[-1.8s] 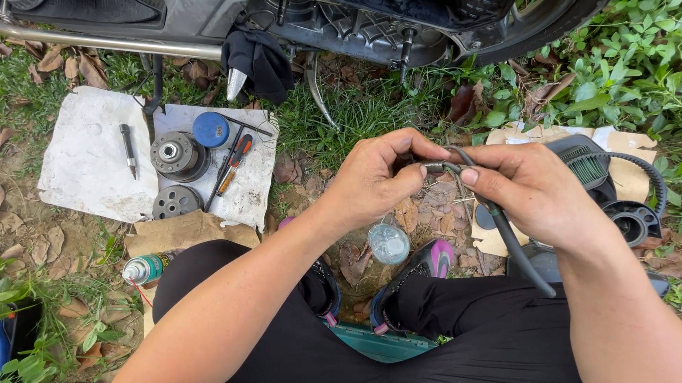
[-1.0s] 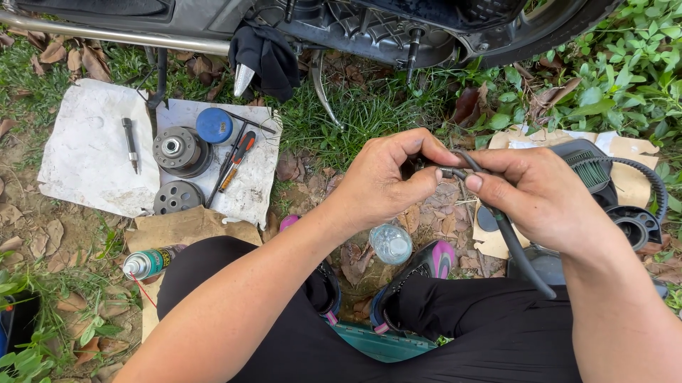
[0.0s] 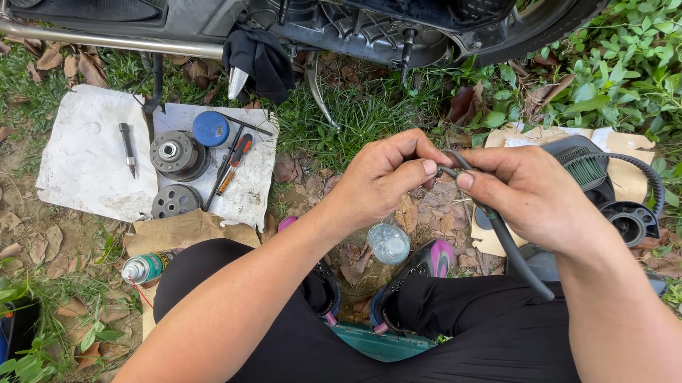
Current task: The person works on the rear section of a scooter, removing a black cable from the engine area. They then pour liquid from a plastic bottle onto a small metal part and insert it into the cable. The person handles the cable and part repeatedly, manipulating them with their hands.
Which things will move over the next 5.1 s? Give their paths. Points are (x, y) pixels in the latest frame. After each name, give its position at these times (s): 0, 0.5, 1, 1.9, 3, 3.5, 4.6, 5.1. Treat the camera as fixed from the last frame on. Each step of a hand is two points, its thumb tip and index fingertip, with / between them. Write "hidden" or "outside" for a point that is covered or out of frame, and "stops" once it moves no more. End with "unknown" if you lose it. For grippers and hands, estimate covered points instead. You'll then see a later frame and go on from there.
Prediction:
left hand: (434, 166)/(447, 166) (447, 180)/(452, 165) (437, 170)/(453, 157) (436, 149)/(443, 174) (448, 177)/(446, 177) (432, 175)/(441, 181) (439, 174)/(446, 178) (423, 169)/(450, 163)

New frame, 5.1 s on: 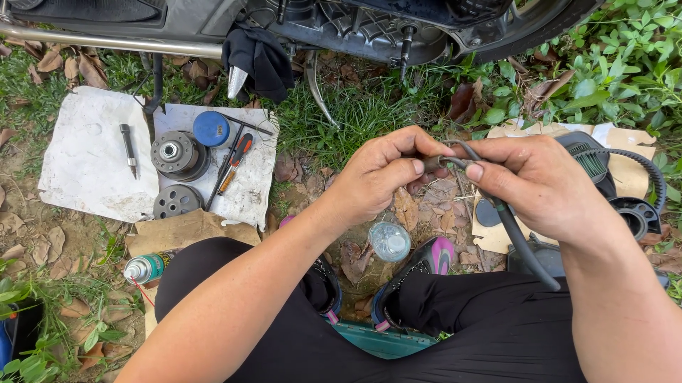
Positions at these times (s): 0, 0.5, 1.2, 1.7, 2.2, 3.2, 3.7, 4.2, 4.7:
black rubber hose: (505, 214) (499, 214) (496, 214) (507, 209) (496, 212) (500, 213) (504, 219) (523, 214) (534, 209)
small tube-shaped plug with metal clip: (428, 164) (438, 164) (431, 165) (436, 160) (432, 160) (435, 155) (438, 160) (417, 156) (403, 150)
left hand: (422, 166)/(449, 159) (437, 168)/(444, 165) (430, 171)/(448, 161) (418, 169)/(453, 147) (424, 168)/(451, 154) (429, 156)/(455, 146) (431, 163)/(447, 163) (420, 143)/(425, 132) (404, 134)/(417, 135)
right hand: (467, 165)/(442, 155) (461, 170)/(437, 163) (459, 169)/(436, 162) (468, 161)/(445, 153) (462, 163)/(438, 166) (462, 159)/(450, 178) (460, 165)/(439, 169) (478, 159)/(456, 155) (492, 152)/(472, 147)

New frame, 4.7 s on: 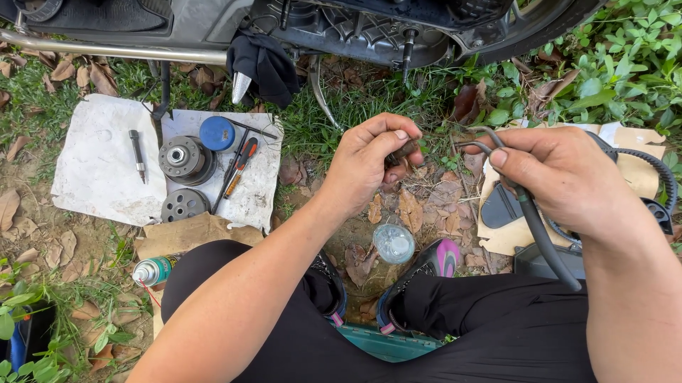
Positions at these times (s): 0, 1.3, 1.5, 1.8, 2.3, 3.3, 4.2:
black rubber hose: (529, 207) (460, 207) (466, 212) (449, 202) stops
small tube-shaped plug with metal clip: (403, 151) hidden hidden (379, 161) (373, 166) hidden hidden
clear plastic water bottle: (393, 243) (393, 243) (393, 243) (393, 243) (382, 232) (409, 250) (446, 234)
left hand: (403, 135)/(416, 136) (360, 161)/(360, 169) (365, 168)/(364, 159) (378, 165)/(384, 155) (378, 160)/(390, 140) (399, 173)/(406, 161) (404, 172)/(409, 174)
right hand: (492, 152)/(472, 147) (439, 191)/(442, 179) (454, 203)/(454, 193) (431, 248)/(417, 199) (386, 255)/(379, 212) (398, 213)/(393, 198) (411, 217)/(431, 176)

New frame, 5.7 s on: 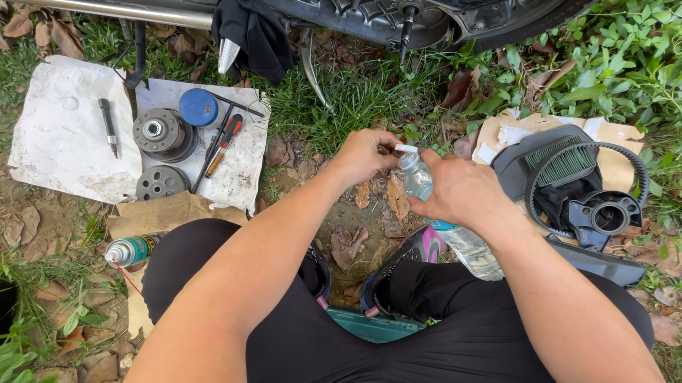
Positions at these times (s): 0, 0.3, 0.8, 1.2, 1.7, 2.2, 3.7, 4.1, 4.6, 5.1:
small tube-shaped plug with metal clip: (390, 150) (386, 147) (379, 143) (392, 128) (412, 114) (434, 123) (445, 134) (446, 138) (446, 134) (427, 104)
clear plastic water bottle: (453, 220) (448, 215) (435, 187) (373, 224) (371, 234) (377, 232) stops
left hand: (405, 163)/(406, 149) (395, 161)/(401, 156) (390, 153)/(393, 141) (398, 136)/(408, 121) (418, 127)/(431, 104) (437, 107)/(442, 99) (447, 132)/(443, 116) (443, 124)/(441, 113) (445, 134)/(445, 117) (425, 108)/(422, 87)
right hand: (411, 201)/(427, 160) (404, 198)/(419, 162) (420, 188)/(433, 146) (384, 238)/(362, 206) (384, 262)/(358, 227) (440, 165)/(434, 137) (457, 148)/(447, 153) (466, 144)/(447, 149) (468, 135)/(459, 139) (454, 138)/(462, 130)

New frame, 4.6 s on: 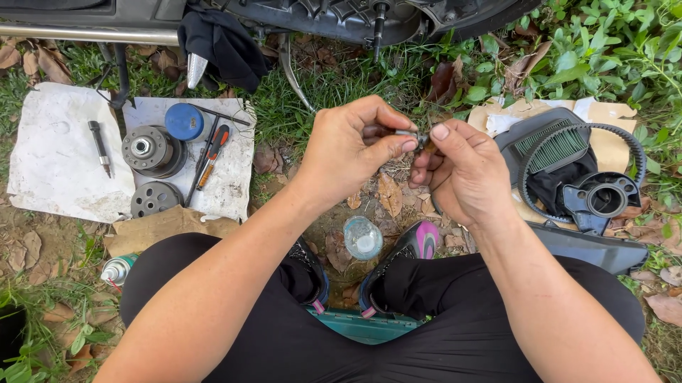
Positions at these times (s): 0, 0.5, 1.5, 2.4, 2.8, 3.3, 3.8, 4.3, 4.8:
small tube-shaped plug with metal clip: (413, 136) (388, 109) (358, 98) (402, 141) (381, 120) (396, 121) (390, 129) (401, 139) (396, 132)
left hand: (409, 137)/(407, 120) (387, 113)/(381, 91) (359, 100)/(354, 78) (401, 147)/(411, 118) (375, 111)/(394, 83) (388, 122)/(394, 98) (394, 140)/(402, 124) (397, 130)/(405, 131) (393, 143)/(404, 99)
right hand: (438, 135)/(430, 139) (424, 139)/(431, 130) (407, 158)/(406, 158) (412, 137)/(412, 108) (407, 135)/(403, 117) (403, 142)/(429, 114) (409, 143)/(441, 122) (415, 141)/(440, 134) (418, 140)/(452, 113)

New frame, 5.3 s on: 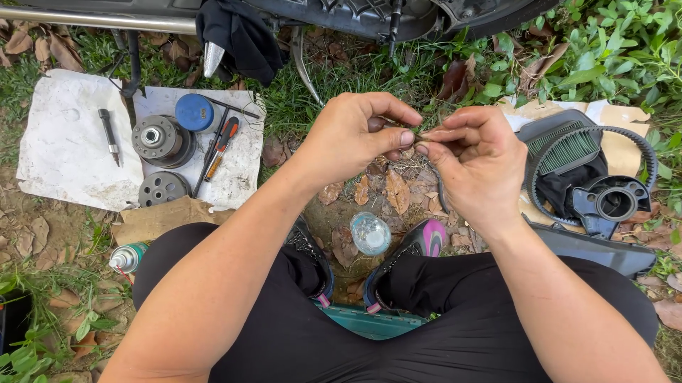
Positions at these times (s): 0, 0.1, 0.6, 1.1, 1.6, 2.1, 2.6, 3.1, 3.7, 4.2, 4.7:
small tube-shaped plug with metal clip: (415, 136) (414, 137) (392, 142) (385, 147) (401, 140) (417, 133) (405, 131) (394, 133) (404, 144) (412, 128) (395, 142)
clear plastic water bottle: (370, 233) (370, 233) (370, 233) (370, 233) (370, 233) (370, 233) (370, 233) (370, 233) (370, 233) (377, 239) (384, 222)
left hand: (410, 140)/(420, 123) (407, 134)/(416, 122) (399, 121)/(404, 121) (392, 125)/(391, 121) (399, 119)/(406, 119) (411, 133)/(421, 124) (399, 134)/(409, 113) (390, 125)/(396, 102) (387, 155)/(398, 139) (382, 275)/(402, 229) (402, 237)/(403, 217)
right hand: (425, 145)/(455, 121) (422, 142)/(449, 119) (414, 147)/(439, 135) (403, 149)/(410, 154) (419, 139)/(437, 125) (425, 135)/(433, 126) (412, 137)/(407, 136) (400, 147)/(391, 149) (416, 141)/(417, 154) (417, 139)/(432, 131) (404, 150)/(397, 143)

